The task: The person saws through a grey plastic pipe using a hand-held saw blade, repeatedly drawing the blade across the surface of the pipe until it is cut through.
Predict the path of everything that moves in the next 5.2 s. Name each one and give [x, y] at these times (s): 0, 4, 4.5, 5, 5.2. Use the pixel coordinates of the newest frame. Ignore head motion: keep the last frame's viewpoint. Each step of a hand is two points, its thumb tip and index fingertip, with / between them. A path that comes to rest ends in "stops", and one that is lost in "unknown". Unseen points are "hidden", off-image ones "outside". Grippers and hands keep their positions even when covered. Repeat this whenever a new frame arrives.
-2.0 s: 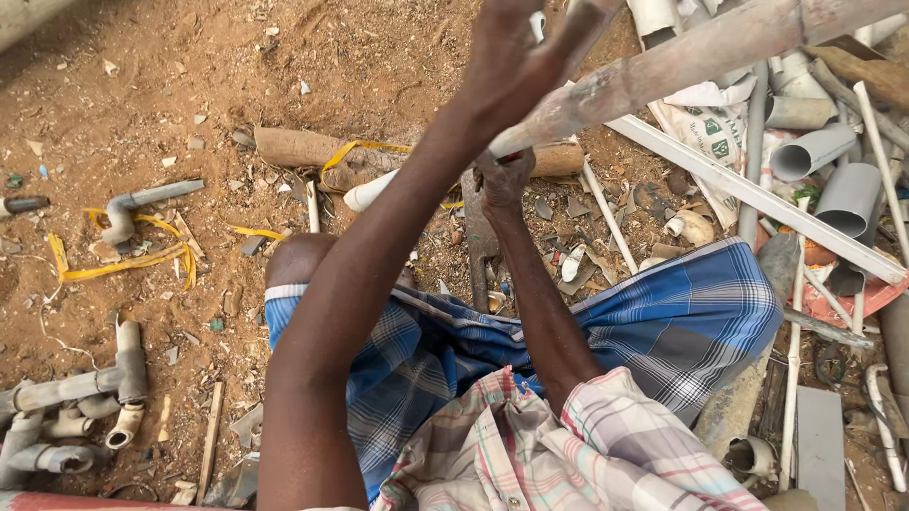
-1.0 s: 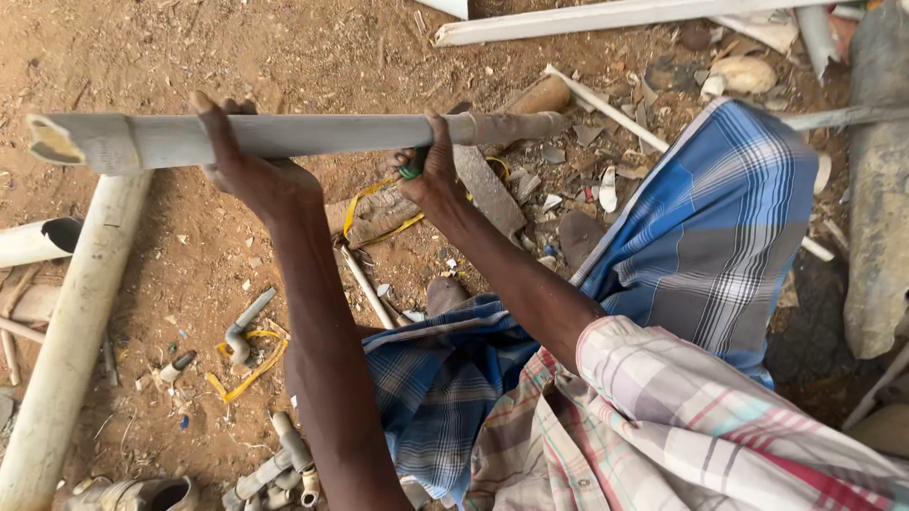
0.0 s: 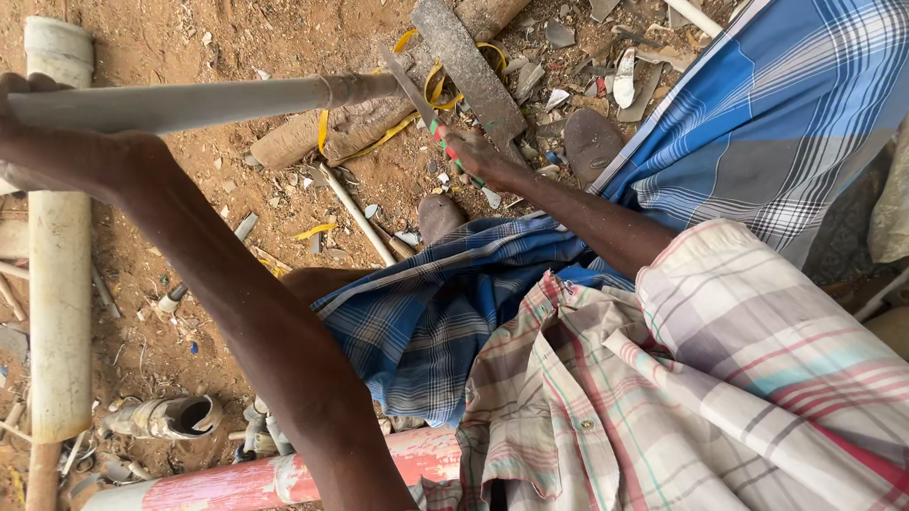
long grey plastic pipe: [192, 104] hidden hidden [226, 109] [224, 122]
saw blade with red and green handle: [423, 111] [391, 122] [345, 114] [341, 110] [345, 129]
right hand: [447, 129]/[451, 152] [412, 156]/[419, 154] [391, 154]/[402, 154] [380, 162]/[390, 155] [378, 168]/[387, 165]

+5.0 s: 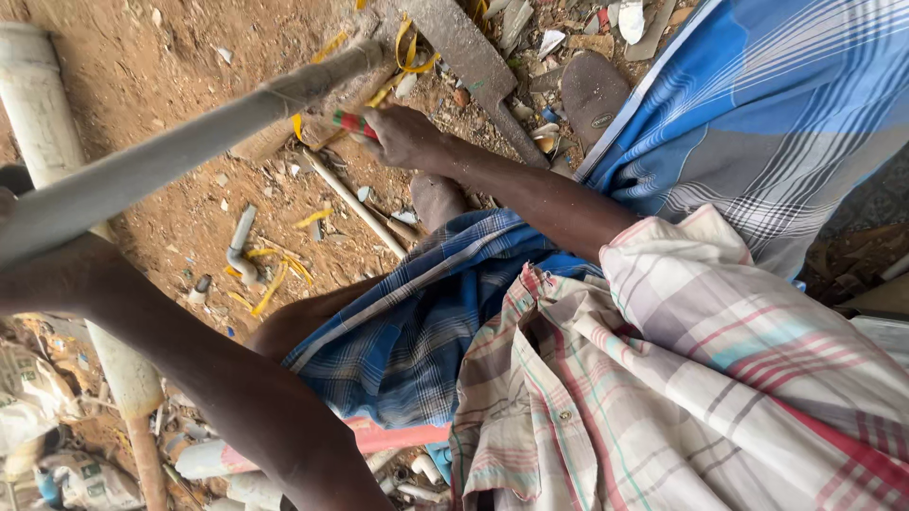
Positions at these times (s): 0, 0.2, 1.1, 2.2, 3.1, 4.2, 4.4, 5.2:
long grey plastic pipe: [178, 152] [179, 169] [185, 167] [185, 169] [180, 164] [177, 165] [178, 164] [169, 182]
saw blade with red and green handle: [305, 105] [316, 124] [285, 97] [363, 108] [351, 114] [334, 109] [347, 109] [318, 123]
left hand: outside outside/[6, 239] outside/[4, 249] outside outside [2, 234]/outside outside outside
right hand: [360, 153]/[371, 141] [361, 160]/[371, 152] [355, 147]/[369, 153] [391, 142]/[408, 155] [384, 150]/[403, 161] [375, 149]/[395, 155] [380, 145]/[401, 155] [366, 159]/[386, 167]

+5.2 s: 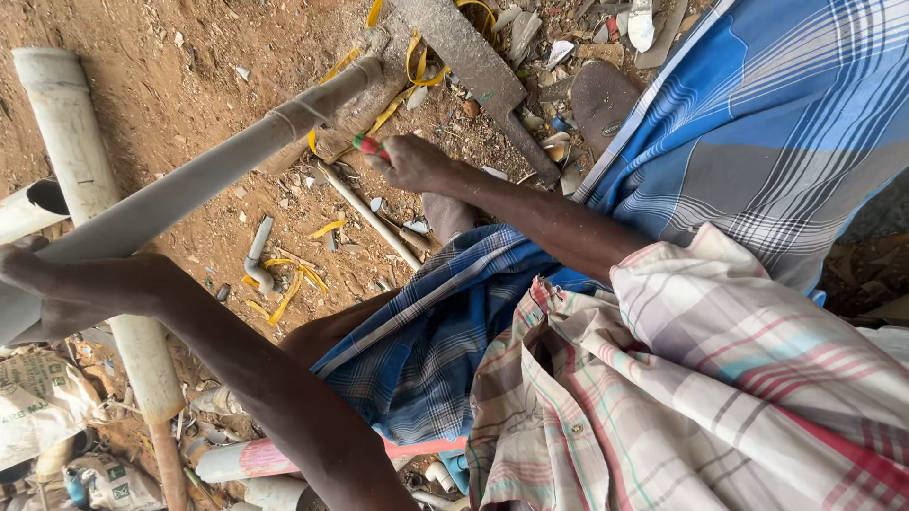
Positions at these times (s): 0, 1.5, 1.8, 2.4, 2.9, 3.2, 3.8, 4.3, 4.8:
long grey plastic pipe: [185, 186] [170, 173] [169, 180] [171, 185] [175, 184] [174, 184] [176, 187] [168, 200] [168, 194]
saw blade with red and green handle: [330, 124] [338, 115] [360, 110] [317, 130] [343, 121] [332, 123] [367, 114] [388, 107] [376, 105]
left hand: [15, 255]/outside [8, 243]/outside [5, 243]/outside outside/[2, 254] [13, 237]/outside [4, 245]/[3, 259] [22, 243]/outside [23, 261]/outside [24, 252]/outside
right hand: [377, 159]/[397, 167] [384, 162]/[401, 160] [391, 156]/[410, 155] [381, 166]/[397, 165] [393, 168]/[407, 164] [383, 169]/[398, 167] [406, 157]/[419, 157] [421, 145]/[436, 151] [412, 155]/[428, 151]

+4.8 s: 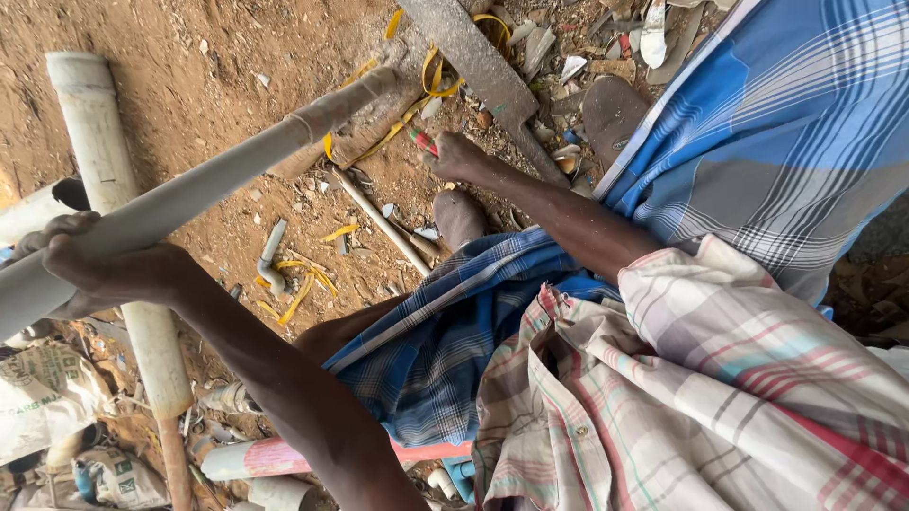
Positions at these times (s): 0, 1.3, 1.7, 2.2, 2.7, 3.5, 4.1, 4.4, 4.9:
long grey plastic pipe: [196, 190] [197, 201] [197, 201] [198, 209] [192, 210] [190, 211] [193, 204] [191, 211] [184, 211]
saw blade with red and green handle: [393, 114] [374, 126] [378, 122] [397, 117] [353, 137] [385, 124] [341, 138] [372, 131] [336, 149]
left hand: [60, 240]/[26, 249] [66, 250]/[49, 245] [74, 249]/[57, 238] [84, 258]/[43, 255] [66, 248]/[63, 255] [66, 249]/[31, 295] [58, 235]/[7, 310] [66, 245]/[34, 285] [64, 245]/[33, 286]
right hand: [426, 163]/[442, 159] [417, 153]/[436, 152] [416, 153]/[436, 153] [436, 152]/[454, 150] [391, 169]/[416, 179] [413, 152]/[434, 178] [391, 168]/[415, 183] [407, 155]/[431, 175] [383, 181]/[404, 185]

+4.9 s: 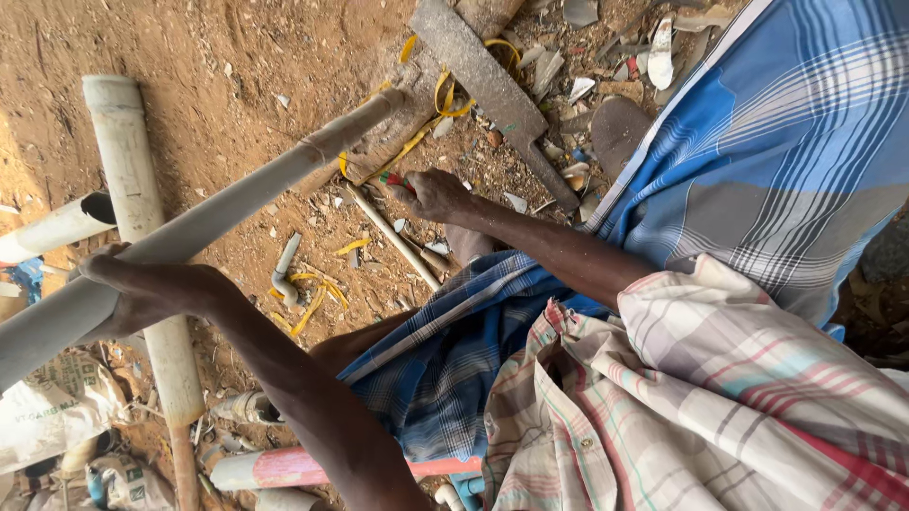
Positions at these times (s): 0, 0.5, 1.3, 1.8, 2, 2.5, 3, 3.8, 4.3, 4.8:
long grey plastic pipe: [203, 223] [213, 212] [216, 208] [219, 207] [219, 210] [220, 200] [225, 203] [213, 226] [207, 232] [205, 232]
saw blade with red and green handle: [348, 160] [351, 149] [403, 140] [345, 159] [361, 146] [384, 132] [391, 133] [409, 142] [420, 130] [414, 133]
left hand: [92, 257]/[62, 296] [91, 252]/[44, 312] [77, 251]/[34, 313] [78, 261]/[46, 316] [92, 263]/[51, 321] [77, 259]/[46, 296] [76, 266]/[42, 312] [77, 272]/[55, 304] [77, 281]/[64, 308] [54, 284]/[49, 333]
right hand: [393, 191]/[414, 195] [396, 183]/[411, 191] [428, 167]/[448, 182] [393, 191]/[415, 200] [395, 175]/[418, 187] [418, 162]/[441, 178] [424, 162]/[446, 177] [430, 170]/[454, 184] [447, 159]/[466, 178] [442, 161]/[462, 180]

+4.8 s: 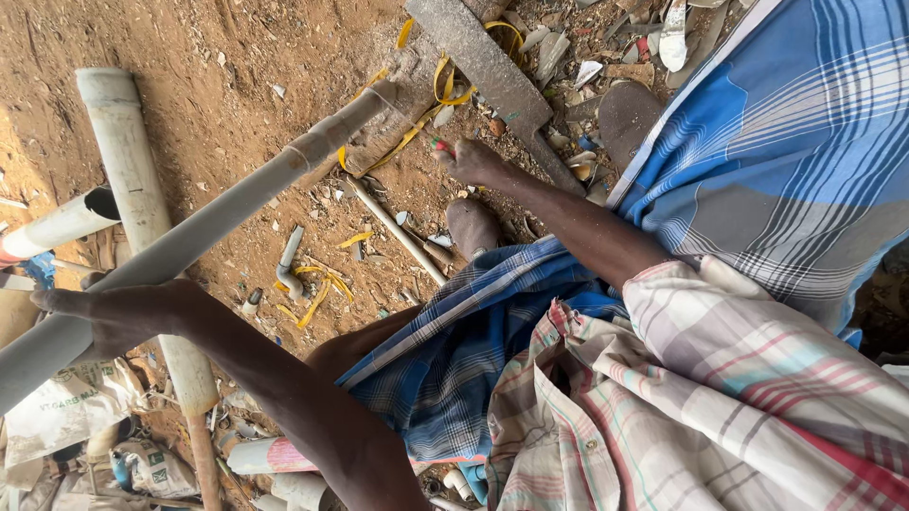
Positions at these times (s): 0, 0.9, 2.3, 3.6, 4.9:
long grey plastic pipe: [199, 231] [208, 225] [221, 206] [226, 211] [219, 222]
saw blade with red and green handle: [409, 121] [341, 148] [398, 122] [388, 131] [347, 163]
left hand: [47, 291]/[48, 339] [49, 297]/[51, 309] [69, 338]/[105, 294] [86, 328]/[114, 288] [79, 322]/[108, 299]
right hand: [438, 149]/[459, 168] [383, 174]/[414, 193] [419, 159]/[442, 159] [419, 153]/[444, 171] [384, 185]/[393, 173]

